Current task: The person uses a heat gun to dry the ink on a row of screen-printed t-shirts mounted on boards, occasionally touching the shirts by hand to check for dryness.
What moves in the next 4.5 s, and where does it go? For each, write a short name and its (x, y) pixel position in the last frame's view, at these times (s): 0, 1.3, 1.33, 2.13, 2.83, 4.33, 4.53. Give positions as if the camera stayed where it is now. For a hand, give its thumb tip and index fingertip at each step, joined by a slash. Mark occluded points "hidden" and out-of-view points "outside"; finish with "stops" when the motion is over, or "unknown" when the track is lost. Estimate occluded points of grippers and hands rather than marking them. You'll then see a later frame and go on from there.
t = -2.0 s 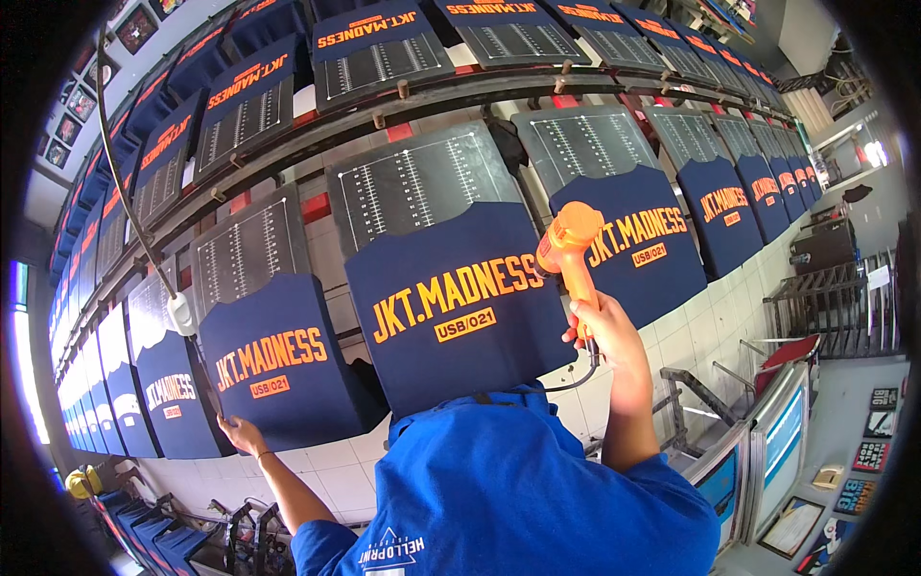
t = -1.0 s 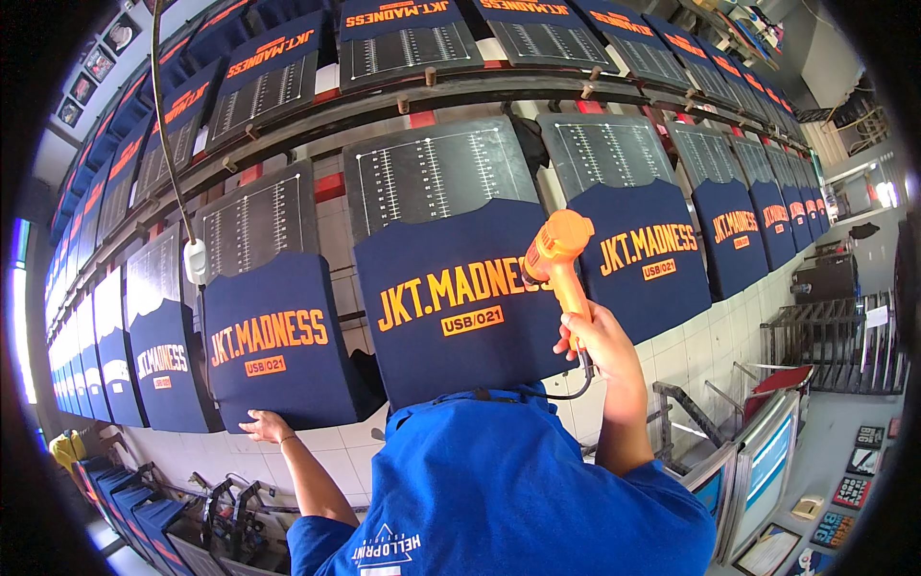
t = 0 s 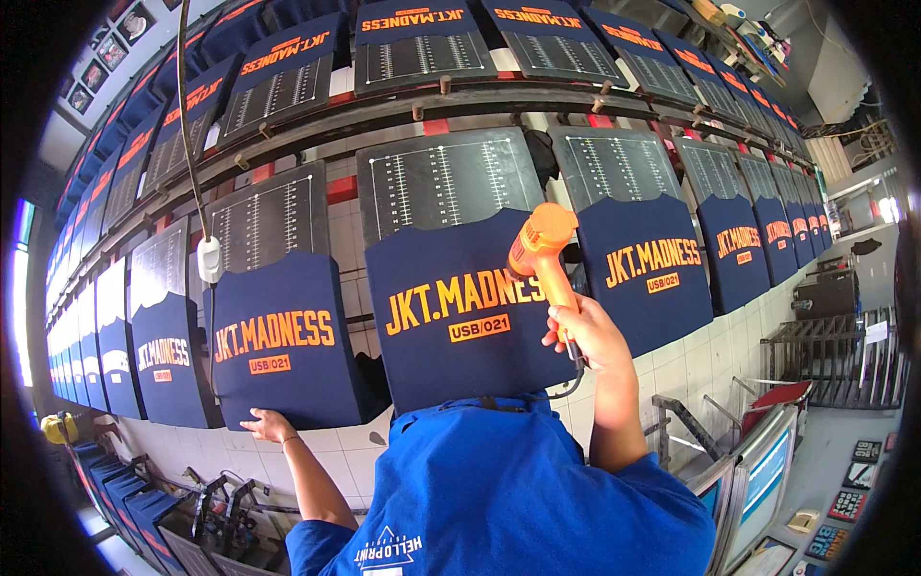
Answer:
orange heat gun: (545, 252) (535, 256) (532, 258) (518, 291) (506, 250) (480, 265) (479, 257)
left hand: (249, 410)/(241, 424) (251, 410)/(242, 424) (251, 410)/(242, 424) (252, 409)/(243, 423) (232, 409)/(223, 418) (220, 412)/(230, 417) (220, 412)/(230, 416)
right hand: (554, 309)/(548, 308) (546, 316)/(544, 314) (545, 316)/(543, 314) (535, 354)/(531, 346) (512, 307)/(509, 307) (494, 326)/(490, 326) (486, 319)/(486, 321)

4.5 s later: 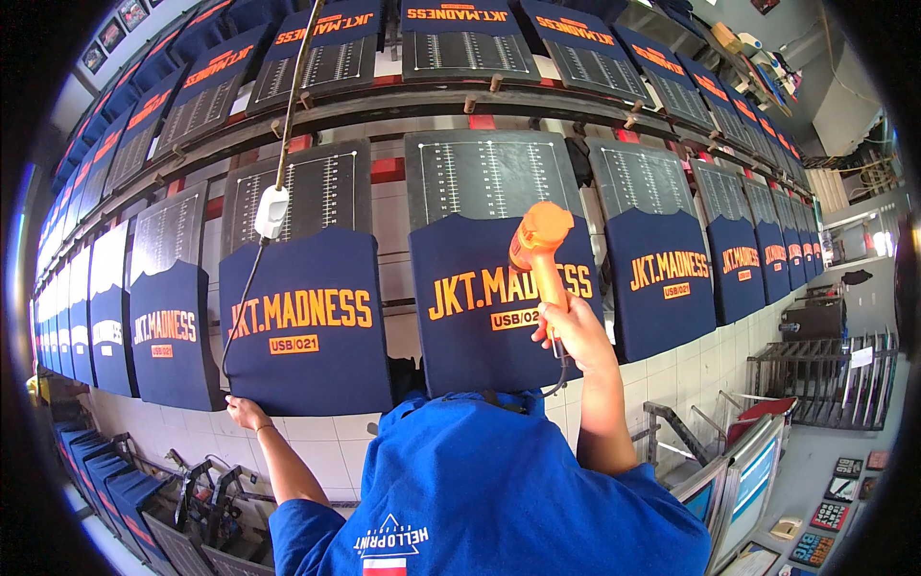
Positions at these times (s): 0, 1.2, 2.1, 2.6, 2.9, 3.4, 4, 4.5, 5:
orange heat gun: (541, 248) (531, 248) (512, 268) (503, 288) (497, 285) (495, 255) (470, 257) (462, 267) (480, 291)
power cord with white socket: (272, 212) (273, 211) (268, 208) (270, 212) (279, 207) (294, 197) (290, 195) (285, 208) (286, 205)
left hand: (224, 395)/(233, 399) (224, 396)/(233, 397) (224, 395)/(220, 396) (237, 389)/(222, 399) (245, 389)/(229, 396) (226, 379)/(222, 379) (229, 368)/(224, 368) stops
right hand: (545, 305)/(541, 308) (539, 307)/(533, 307) (527, 330)/(522, 327) (523, 350)/(519, 348) (515, 347)/(514, 347) (499, 317)/(498, 319) (478, 322)/(479, 321) (476, 332)/(476, 328) (490, 357)/(492, 353)

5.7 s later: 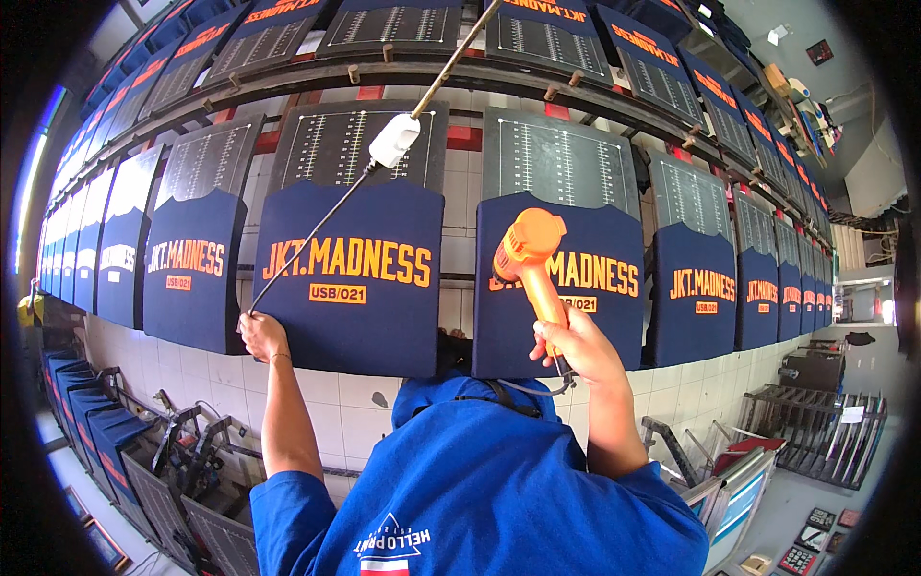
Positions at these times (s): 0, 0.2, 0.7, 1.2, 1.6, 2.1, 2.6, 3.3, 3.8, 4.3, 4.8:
orange heat gun: (530, 256) (537, 234) (524, 268) (594, 287) (594, 286) (602, 293) (619, 295) (639, 298) (630, 293) (427, 243) (427, 232)
power cord with white socket: (394, 140) (395, 140) (388, 136) (375, 138) (365, 136) (365, 142) (358, 137) (358, 138) (243, 203) (107, 262) (151, 210)
left hand: (251, 311)/(249, 317) (252, 311)/(250, 317) (251, 311)/(250, 317) (248, 312)/(246, 318) (247, 311)/(245, 316) (247, 311)/(246, 317) (247, 311)/(244, 316) (248, 308)/(246, 316) (219, 357)/(220, 362) (143, 357)/(146, 362) (135, 325)/(135, 324)
right hand: (539, 325)/(536, 321) (541, 301)/(538, 298) (539, 336)/(533, 326) (588, 347)/(586, 343) (592, 350)/(588, 344) (600, 356)/(596, 349) (613, 353)/(610, 351) (630, 351)/(625, 350) (612, 346)/(608, 343) (421, 308)/(423, 313) (410, 285)/(413, 292)

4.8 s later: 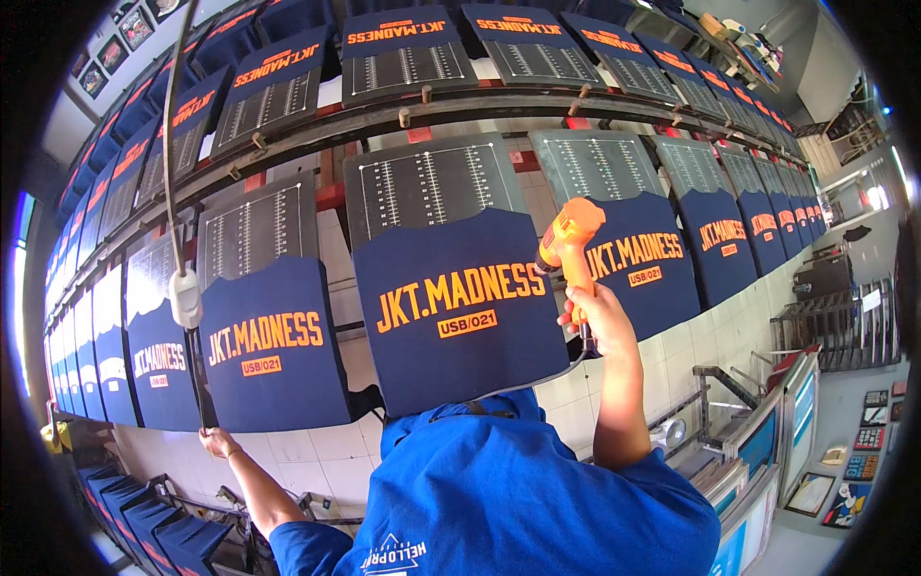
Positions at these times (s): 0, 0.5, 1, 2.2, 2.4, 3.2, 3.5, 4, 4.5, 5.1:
orange heat gun: (570, 243) (563, 255) (567, 270) (518, 243) (526, 252) (515, 245) (507, 245) (509, 278) (487, 266) (466, 249)
power cord with white socket: (186, 300) (229, 243) (263, 227) (259, 212) stops
left hand: (200, 429)/(197, 428) (206, 399)/(202, 397) (191, 374)/(182, 366) (297, 417)/(298, 414) (280, 349)/(283, 340) (279, 401)/(283, 396) (275, 407)/(289, 406) (376, 375)/(373, 384) (378, 380)/(374, 389) (371, 375)/(369, 377)
right hand: (571, 288)/(568, 295) (565, 306)/(563, 309) (569, 323)/(567, 325) (528, 295)/(525, 297) (533, 308)/(532, 309) (523, 305)/(523, 307) (513, 298)/(514, 300) (519, 335)/(520, 335) (503, 326)/(502, 324) (484, 311)/(485, 309)

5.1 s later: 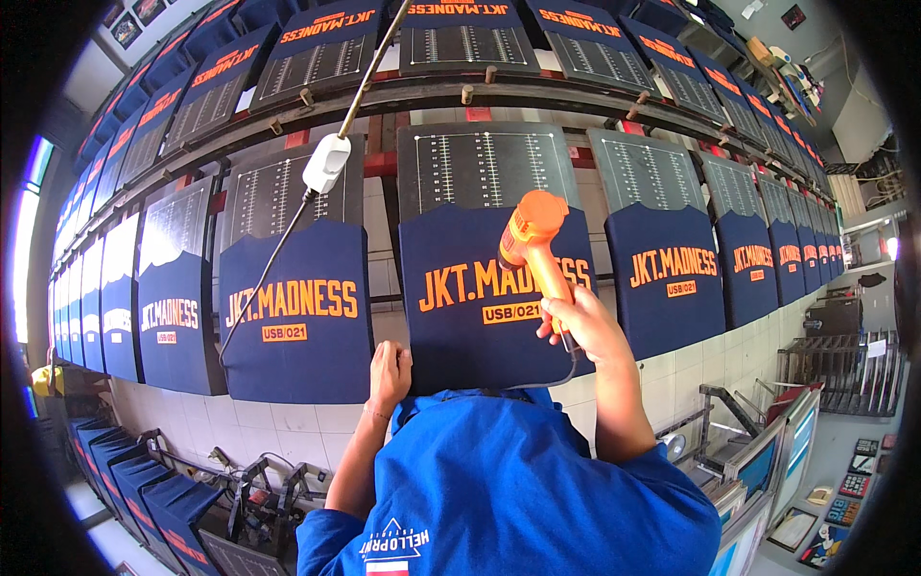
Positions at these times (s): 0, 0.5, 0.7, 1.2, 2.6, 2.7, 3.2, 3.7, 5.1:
orange heat gun: (534, 236) (535, 252) (530, 237) (520, 267) (483, 281) (480, 279) (470, 244) (446, 251) (421, 283)
left hand: (405, 354)/(402, 355) (405, 345)/(402, 348) (407, 369)/(403, 371) (405, 349)/(400, 351) (413, 346)/(407, 328) (414, 346)/(407, 328) (414, 346)/(408, 329) (413, 345)/(407, 327) (399, 341)/(394, 320)
right hand: (546, 302)/(543, 300) (548, 317)/(546, 313) (541, 301)/(539, 299) (539, 330)/(539, 328) (494, 349)/(494, 344) (488, 350)/(489, 345) (480, 311)/(482, 311) (459, 317)/(465, 316) (442, 356)/(446, 347)

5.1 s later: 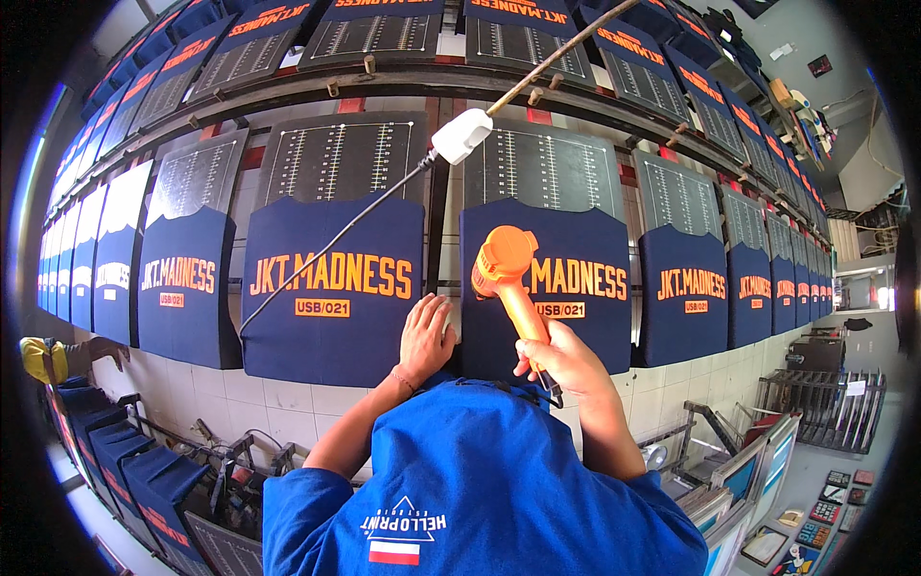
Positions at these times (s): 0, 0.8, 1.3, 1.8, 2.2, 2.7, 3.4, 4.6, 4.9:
orange heat gun: (505, 272) (517, 245) (576, 291) (577, 301) (586, 293) (600, 299) (621, 292) (469, 278) (383, 250)
left hand: (450, 327)/(448, 306) (449, 327)/(449, 306) (446, 324)/(443, 303) (446, 321)/(442, 300) (451, 313)/(446, 292) (500, 284)/(487, 255) (511, 323)/(497, 287) (114, 370)/(115, 364) (82, 377)/(83, 376)
right hand: (523, 344)/(520, 337) (526, 314)/(524, 308) (575, 357)/(572, 350) (584, 364)/(579, 359) (592, 360)/(585, 353) (606, 358)/(601, 352) (620, 353)/(614, 348) (479, 348)/(471, 339) (376, 316)/(383, 318)

